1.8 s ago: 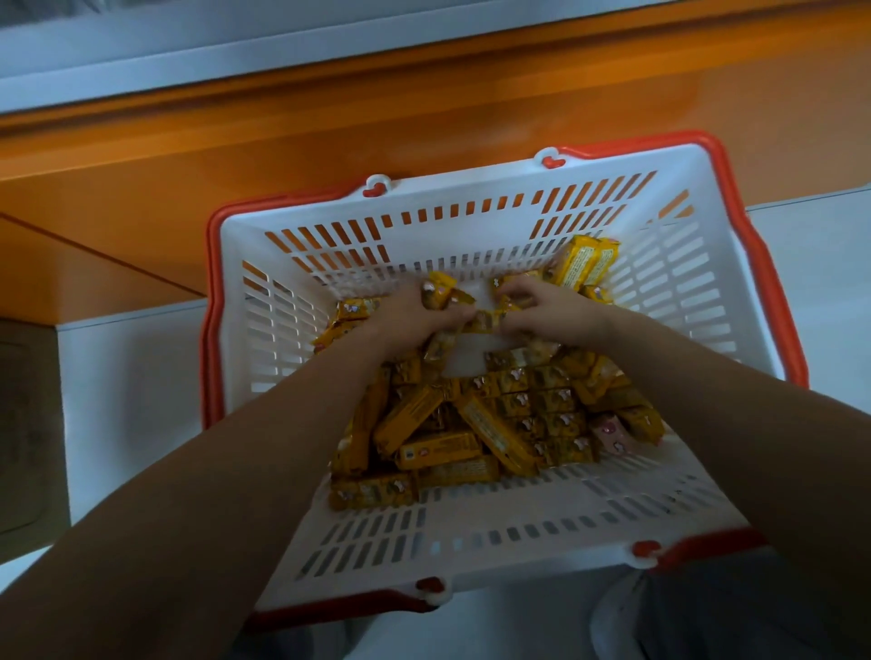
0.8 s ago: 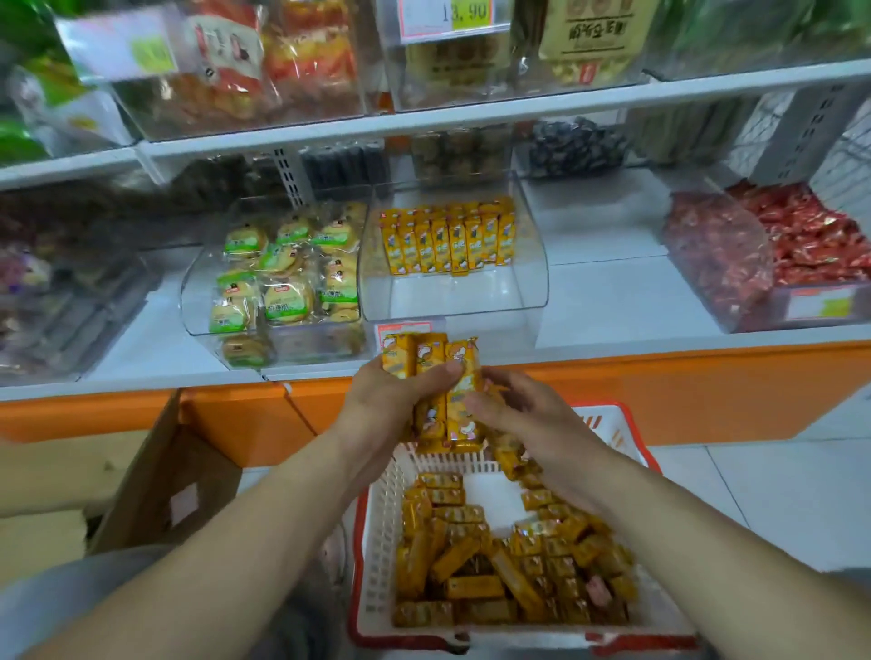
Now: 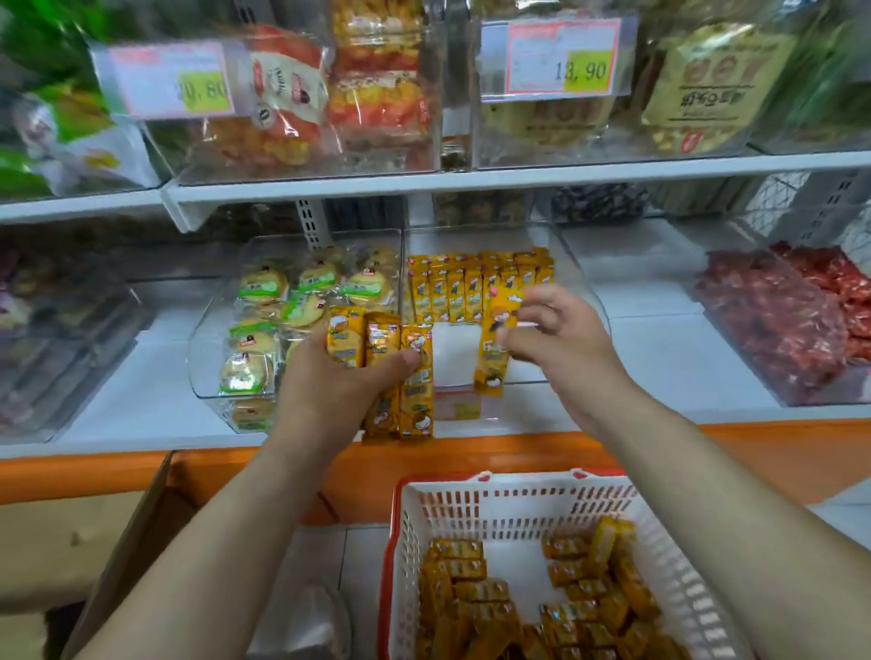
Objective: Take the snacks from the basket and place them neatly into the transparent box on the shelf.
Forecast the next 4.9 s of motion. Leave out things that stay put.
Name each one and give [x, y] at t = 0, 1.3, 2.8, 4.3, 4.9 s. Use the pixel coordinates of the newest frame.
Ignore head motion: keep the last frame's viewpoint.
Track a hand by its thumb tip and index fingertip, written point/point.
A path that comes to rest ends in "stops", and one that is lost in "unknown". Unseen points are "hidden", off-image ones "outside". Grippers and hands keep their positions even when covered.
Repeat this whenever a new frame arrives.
yellow snack pack: [495, 343] [421, 304] stops
yellow snack pack: [416, 380] [462, 360] [441, 304] stops
yellow snack pack: [382, 373] [424, 362] [405, 367] [457, 308] [460, 304]
yellow snack pack: [346, 348] [385, 337] [367, 356] [375, 350] [436, 359]
left hand: [415, 352]/[394, 343] [444, 332]/[426, 326] [407, 346]/[397, 338] [402, 339]/[380, 327] [461, 376]/[457, 346]
right hand: [491, 335]/[509, 300] [454, 365]/[471, 292] [447, 359]/[445, 334] [459, 296]/[466, 280] [497, 339]/[486, 306]

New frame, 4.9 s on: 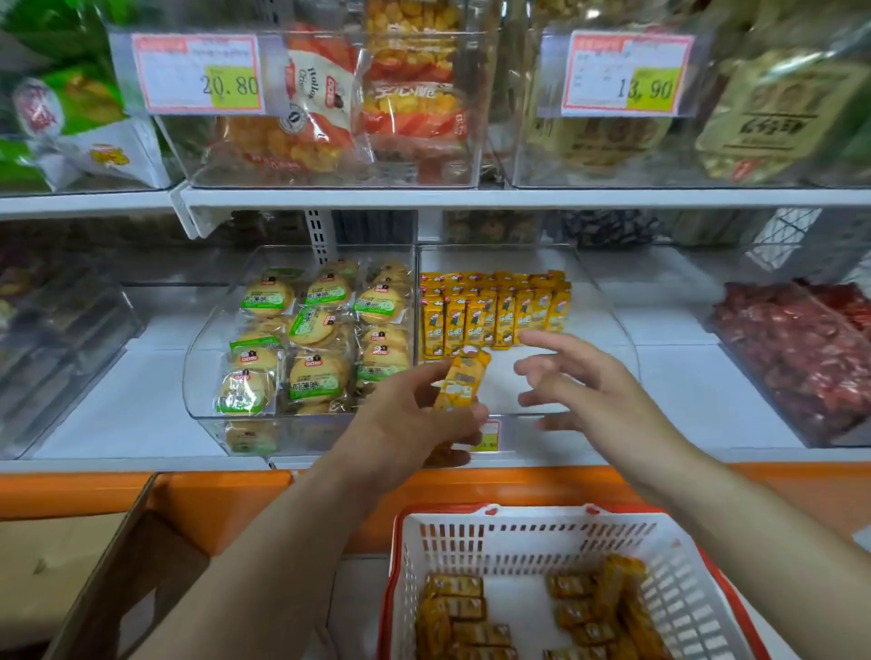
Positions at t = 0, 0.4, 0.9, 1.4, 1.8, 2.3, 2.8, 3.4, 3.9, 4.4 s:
yellow snack pack: [460, 388] [513, 407] [514, 378] [490, 329] stops
left hand: [486, 407]/[482, 374] [512, 389]/[499, 366] [492, 364]/[470, 337] [451, 408]/[409, 377] [448, 399]/[407, 364] [527, 562]/[511, 537] [496, 606]/[482, 581] [484, 630]/[463, 571] [491, 619]/[472, 588] [514, 607]/[501, 571]
right hand: [526, 369]/[515, 332] [530, 421]/[536, 417] [513, 377]/[515, 328] [494, 323]/[493, 299] [500, 328]/[513, 298] [577, 504]/[580, 486] [563, 607]/[558, 579] [584, 618]/[564, 573] [536, 611]/[538, 566] [537, 589]/[547, 575]

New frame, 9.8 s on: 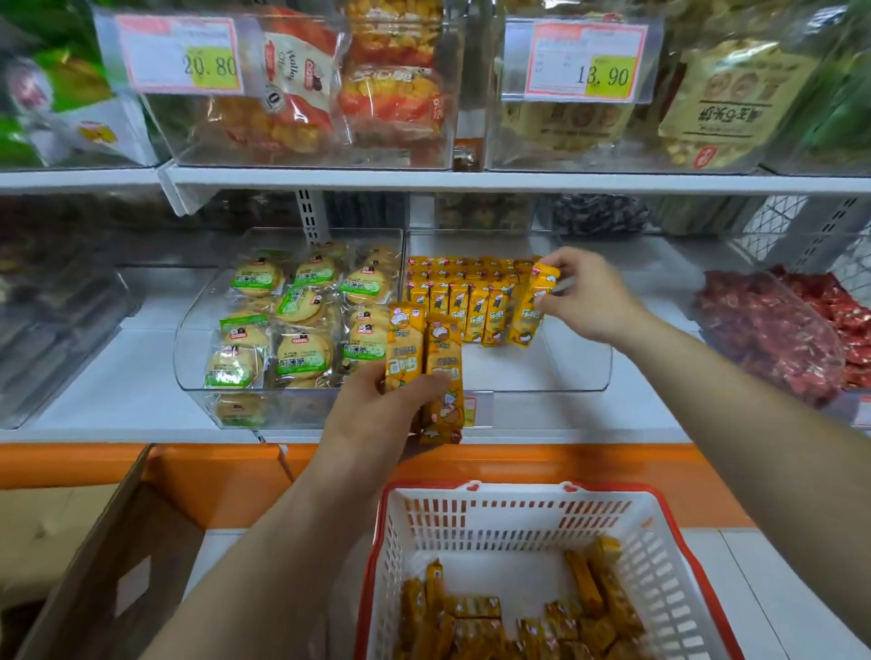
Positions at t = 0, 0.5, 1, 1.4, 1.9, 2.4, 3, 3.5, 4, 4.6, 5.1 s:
yellow snack pack: [532, 303] [514, 314] stops
yellow snack pack: [444, 378] [434, 381] [458, 385] [530, 414] [540, 403] [555, 366] [537, 302] [545, 313] stops
yellow snack pack: [404, 354] [400, 360] [422, 360] [487, 383] [463, 368] [438, 361] [437, 366] [459, 379] [507, 411] [550, 400] [609, 342]
left hand: [445, 375]/[435, 365] [432, 376]/[430, 366] [460, 378]/[452, 369] [526, 424]/[519, 405] [506, 390]/[504, 385] [469, 378]/[465, 376] [462, 377]/[461, 375] [490, 404]/[488, 401] [534, 415]/[504, 382] [557, 385]/[540, 377] [533, 303]/[522, 263]
right hand: [535, 305]/[533, 274] [521, 309]/[522, 284] [505, 325]/[514, 293] [536, 391]/[530, 342] [541, 429]/[572, 418] [550, 349]/[568, 320] [536, 298]/[535, 273] [545, 314]/[547, 295] [549, 434]/[555, 430] [583, 367]/[574, 343] [634, 327]/[648, 297]

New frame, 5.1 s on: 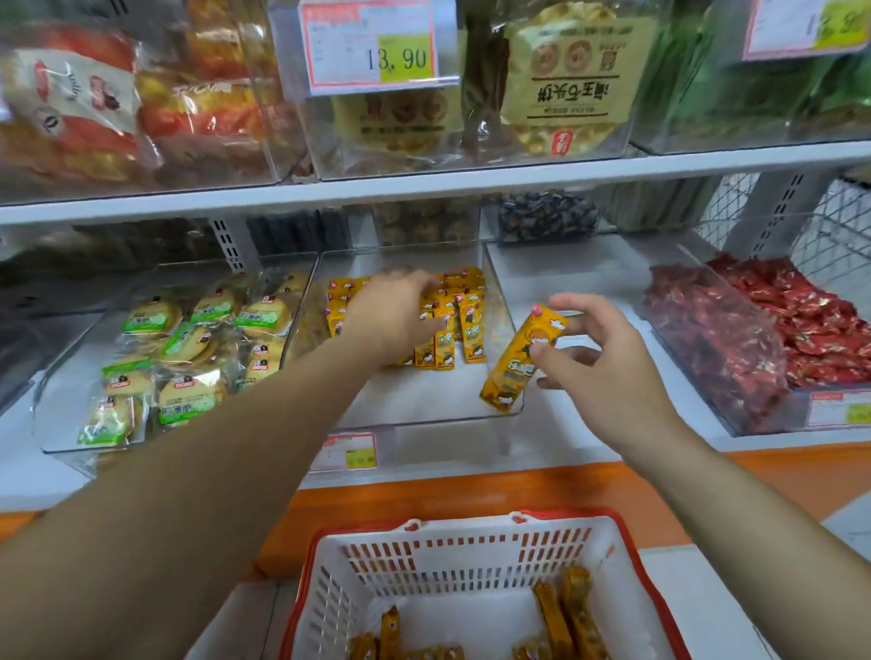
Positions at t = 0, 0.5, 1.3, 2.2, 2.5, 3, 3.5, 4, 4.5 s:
yellow snack pack: [523, 358] [452, 308] [452, 323] stops
yellow snack pack: hidden hidden hidden hidden hidden hidden [546, 601] [518, 625] [517, 656]
left hand: [447, 320]/[435, 278] [435, 324]/[431, 300] [433, 320]/[426, 296] [441, 344]/[434, 274] [446, 329]/[429, 265] [427, 601]/[426, 565] outside/[441, 638] outside/[432, 639] outside/[425, 656]
right hand: [531, 341]/[542, 305] [464, 303]/[448, 279] [454, 313]/[458, 289] [471, 342]/[495, 271] [467, 340]/[487, 275] [517, 504]/[515, 476] [538, 617]/[538, 597] [513, 627]/[521, 599] outside/[525, 644]

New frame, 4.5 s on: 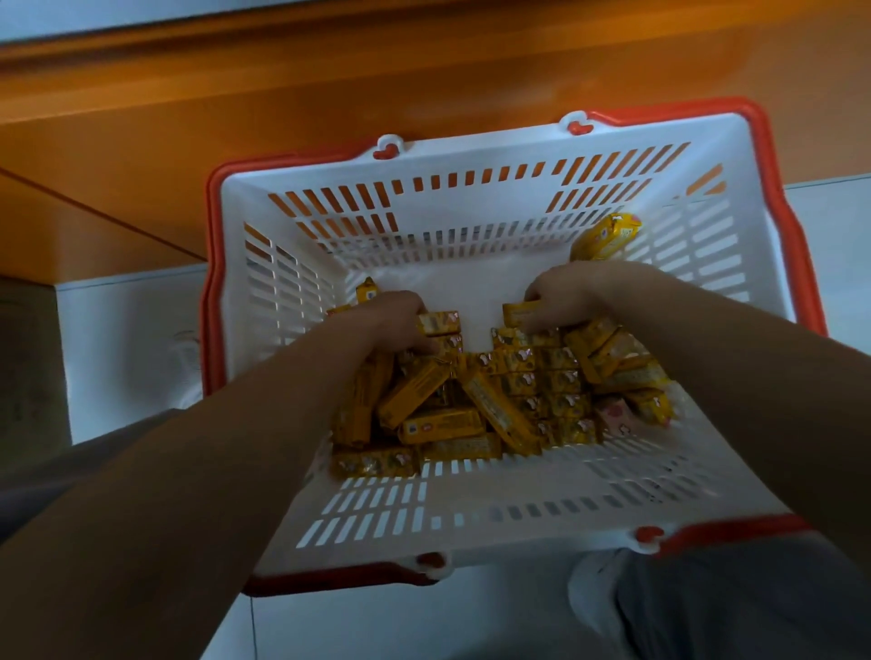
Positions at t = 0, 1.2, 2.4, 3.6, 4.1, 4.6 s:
bunch of yellow snack packs: [435, 328] [504, 86] hidden hidden hidden hidden
yellow snack pack: [524, 314] outside hidden hidden hidden hidden
left hand: [440, 348]/[418, 322] [563, 70]/[526, 114] unknown
right hand: [518, 326]/[532, 303] outside unknown

